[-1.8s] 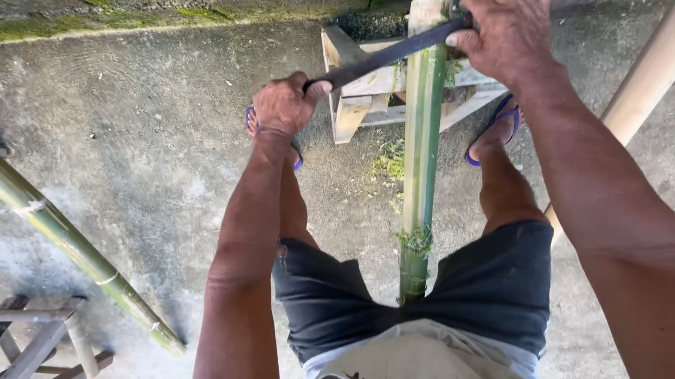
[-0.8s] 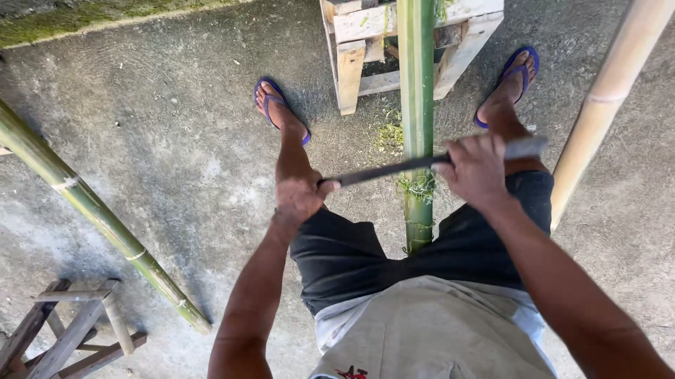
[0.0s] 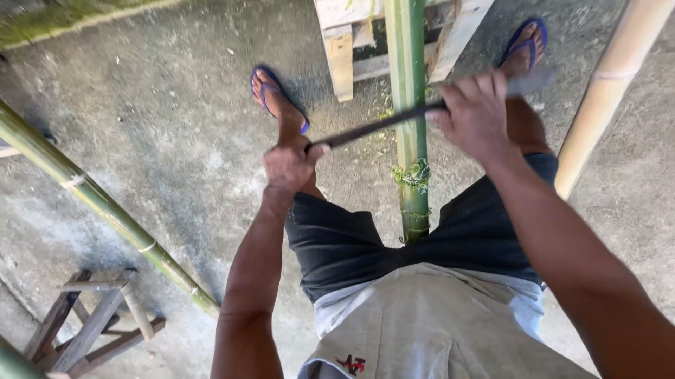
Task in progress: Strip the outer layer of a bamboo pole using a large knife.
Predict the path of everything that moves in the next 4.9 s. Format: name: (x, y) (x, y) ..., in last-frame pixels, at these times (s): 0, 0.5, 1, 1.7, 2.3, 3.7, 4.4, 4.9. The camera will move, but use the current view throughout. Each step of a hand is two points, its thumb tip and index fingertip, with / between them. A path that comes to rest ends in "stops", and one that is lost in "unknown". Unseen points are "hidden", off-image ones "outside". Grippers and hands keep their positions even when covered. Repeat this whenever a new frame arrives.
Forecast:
large knife with wooden handle: (420, 111) (418, 158) (416, 165) (418, 137) (413, 138) (411, 139) (414, 52) (424, 79)
left hand: (329, 148)/(308, 150) (336, 184)/(316, 186) (341, 194)/(321, 198) (338, 178)/(320, 181) (339, 163)/(315, 164) (328, 171)/(312, 166) (326, 90)/(310, 99) (333, 114)/(314, 117)
right hand: (428, 112)/(444, 89) (431, 161)/(441, 138) (430, 162)/(441, 138) (429, 145)/(441, 120) (435, 139)/(446, 121) (435, 152)/(446, 132) (439, 55)/(446, 30) (440, 82)/(452, 63)

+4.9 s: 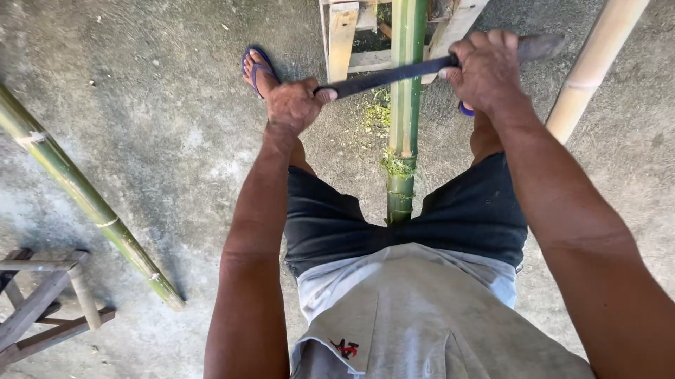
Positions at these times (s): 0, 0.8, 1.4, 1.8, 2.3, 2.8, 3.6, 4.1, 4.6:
large knife with wooden handle: (427, 67) (418, 155) (424, 92) (433, 73) (435, 75) (428, 81) outside outside outside
partly peeled green bamboo pole: (405, 111) (405, 111) (405, 111) (400, 84) (400, 112) (400, 102) stops
left hand: (337, 92)/(315, 95) (342, 170)/(323, 167) (349, 137)/(330, 143) (352, 125)/(335, 133) (355, 136)/(338, 139) (354, 134)/(336, 137) outside outside outside
right hand: (441, 73)/(453, 56) (436, 161)/(444, 143) (403, 153)/(448, 128) (382, 175)/(399, 156) (387, 176)/(406, 150) (439, 129)/(476, 78) outside outside outside

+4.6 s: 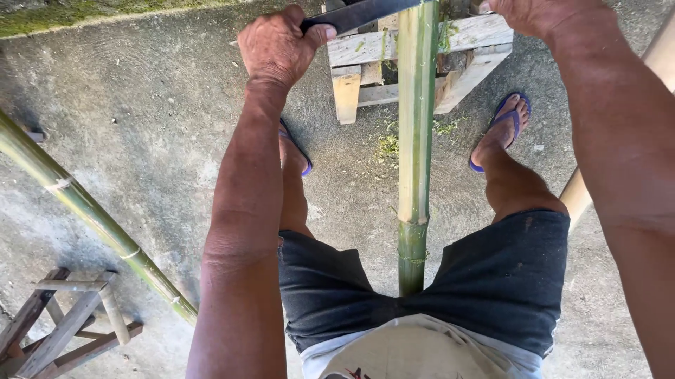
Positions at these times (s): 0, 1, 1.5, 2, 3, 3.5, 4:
large knife with wooden handle: (390, 4) (441, 109) (434, 187) (425, 223) outside outside (389, 26)
left hand: (337, 37)/(304, 35) (337, 143)/(311, 143) (346, 216)/(319, 213) (346, 247)/(320, 244) outside outside (339, 62)/(307, 68)
right hand: (485, 5)/(497, 0) (473, 119)/(488, 84) (461, 197)/(471, 162) (455, 231)/(460, 201) unknown

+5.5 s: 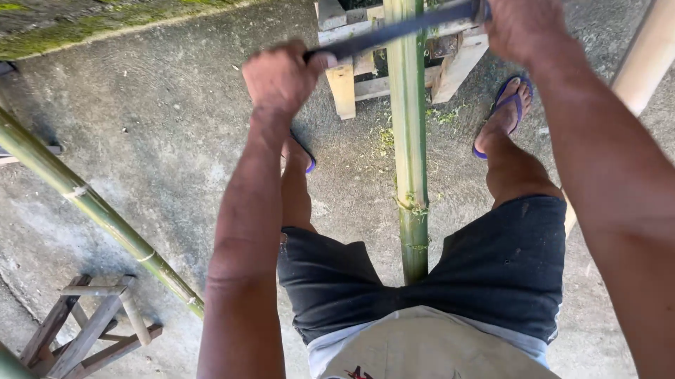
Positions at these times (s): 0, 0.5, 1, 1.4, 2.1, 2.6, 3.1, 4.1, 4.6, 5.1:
large knife with wooden handle: (432, 18) outside outside (422, 63) (424, 4) (429, 127) (419, 200) outside (415, 10) (416, 94)
left hand: (328, 56)/(300, 65) outside (327, 32)/(297, 36) (334, 94)/(306, 106) (334, 46)/(306, 54) (346, 164)/(318, 166) (345, 230)/(320, 228) (310, 13)/(287, 15) (317, 60)/(290, 61) (326, 132)/(304, 132)

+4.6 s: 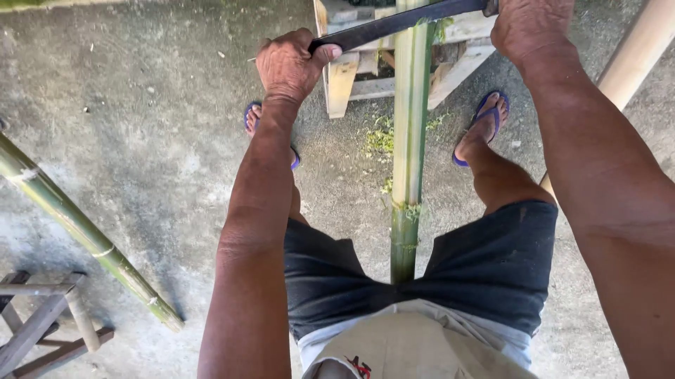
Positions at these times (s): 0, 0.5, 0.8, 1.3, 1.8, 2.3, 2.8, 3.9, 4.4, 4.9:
large knife with wooden handle: (443, 9) (438, 95) (439, 148) (432, 205) (437, 148) (428, 186) (431, 184) (435, 185) (443, 183) (440, 177)
left hand: (341, 51)/(310, 49) (346, 127)/(319, 125) (352, 176)/(323, 170) (353, 221)/(325, 218) (352, 175)/(323, 174) (352, 198)/(327, 194) (350, 209)/(326, 205) (363, 206)/(340, 201) (365, 212)/(345, 206) (362, 204)/(344, 195)
right hand: (507, 18)/(512, 13) (496, 97)/(490, 76) (478, 162)/(483, 127) (477, 204)/(469, 184) (486, 156)/(478, 130) (474, 181)/(472, 163) (474, 189)/(466, 168) (480, 172)/(475, 160) (474, 189)/(474, 172) (485, 182)/(479, 164)

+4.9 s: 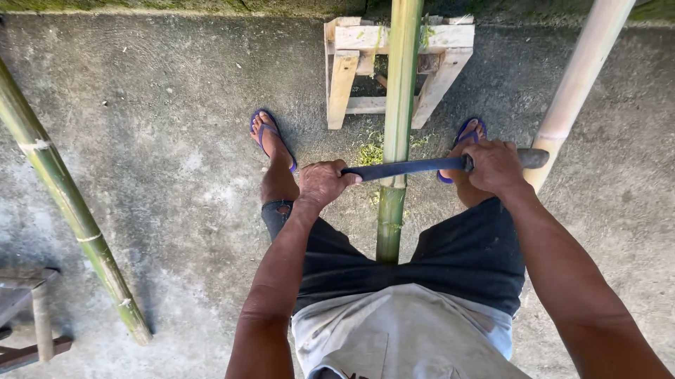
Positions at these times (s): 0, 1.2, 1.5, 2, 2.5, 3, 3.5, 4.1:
large knife with wooden handle: (430, 164) outside (428, 7) (433, 38) (435, 13) (430, 21) (433, 35) (427, 47)
left hand: (362, 181)/(346, 175) (347, 14)/(330, 16) (345, 41)/(328, 44) (344, 70)/(328, 74) (345, 56)/(330, 56) (341, 57)/(325, 58) (343, 68)/(327, 67) (338, 80)/(322, 81)
right hand: (468, 173)/(463, 158) outside (490, 21)/(495, 4) (480, 60)/(473, 33) (488, 21)/(485, 3) (481, 28)/(484, 16) (479, 35)/(480, 21) (471, 58)/(471, 43)

